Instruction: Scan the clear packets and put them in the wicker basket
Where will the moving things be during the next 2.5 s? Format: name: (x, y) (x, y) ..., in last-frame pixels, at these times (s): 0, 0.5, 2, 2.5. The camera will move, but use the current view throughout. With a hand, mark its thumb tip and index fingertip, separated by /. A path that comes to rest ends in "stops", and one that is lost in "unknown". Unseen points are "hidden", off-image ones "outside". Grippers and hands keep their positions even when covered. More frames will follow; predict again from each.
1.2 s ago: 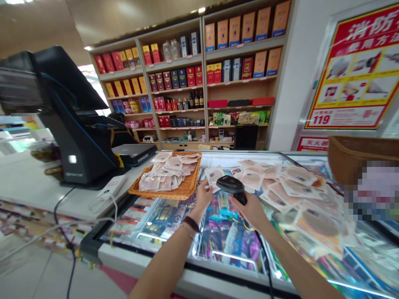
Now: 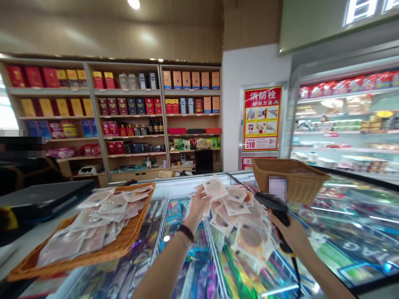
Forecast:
black barcode scanner: (274, 207) (261, 209) (181, 211) (189, 210)
clear packet: (215, 189) (201, 207) hidden hidden
left hand: (212, 197)/(207, 187) (199, 217)/(200, 208) unknown
right hand: (263, 210)/(272, 223) (254, 214)/(262, 227) (173, 219)/(181, 224) (181, 218)/(188, 225)

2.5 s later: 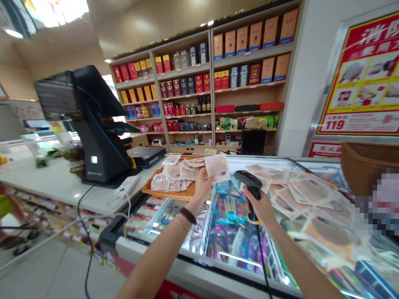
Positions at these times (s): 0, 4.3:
black barcode scanner: (249, 183) (239, 179)
left hand: (217, 173)/(212, 171) (178, 176)/(178, 165)
right hand: (242, 187)/(247, 195) (232, 184)/(237, 192)

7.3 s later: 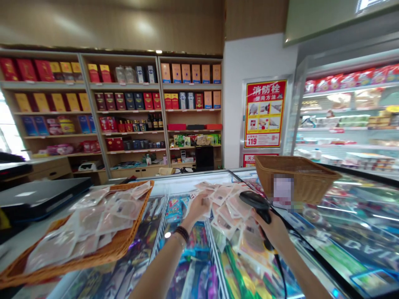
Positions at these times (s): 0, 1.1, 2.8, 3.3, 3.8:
black barcode scanner: (257, 204) (168, 217) (178, 219) (234, 201) (273, 210)
clear packet: hidden (121, 210) hidden (191, 196) (198, 205)
left hand: (207, 206)/(209, 197) (121, 210)/(122, 205) unknown
right hand: (252, 210)/(258, 221) (161, 227)/(170, 232) (173, 229)/(180, 237) (229, 208)/(235, 217) (266, 216)/(274, 227)

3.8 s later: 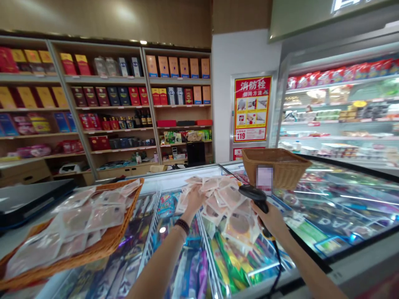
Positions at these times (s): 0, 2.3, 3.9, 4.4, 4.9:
black barcode scanner: (254, 196) (177, 209) (258, 194) (224, 197) (166, 207)
clear packet: hidden (155, 209) (207, 183) hidden hidden
left hand: (204, 195)/(203, 191) (161, 209)/(157, 201) (210, 179)/(207, 178) (186, 200)/(188, 200) (111, 216)/(106, 206)
right hand: (249, 202)/(255, 211) (173, 218)/(181, 224) (251, 199)/(258, 209) (218, 204)/(226, 213) (161, 218)/(170, 222)

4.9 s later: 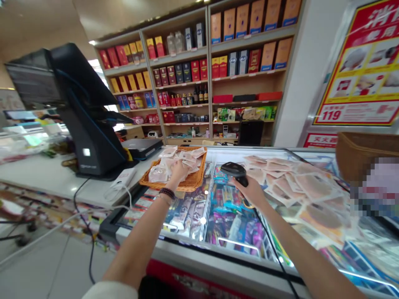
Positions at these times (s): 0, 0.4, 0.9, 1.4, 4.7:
black barcode scanner: (235, 172) (233, 174) (235, 174) (250, 173) (236, 172)
clear packet: (186, 160) (188, 162) (193, 164) (221, 171) hidden
left hand: (188, 167)/(184, 160) (188, 171)/(185, 167) (192, 167)/(190, 160) (223, 173)/(216, 173) (174, 172)/(170, 161)
right hand: (231, 179)/(237, 185) (230, 181)/(235, 186) (232, 181)/(237, 186) (243, 177)/(249, 184) (231, 178)/(237, 184)

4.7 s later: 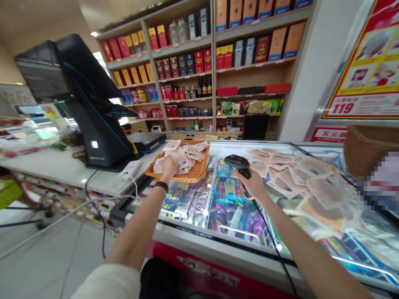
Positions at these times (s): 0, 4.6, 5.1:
clear packet: (160, 166) (162, 165) (181, 163)
left hand: (178, 164)/(174, 154) (171, 162)/(167, 155) (181, 168)/(174, 158)

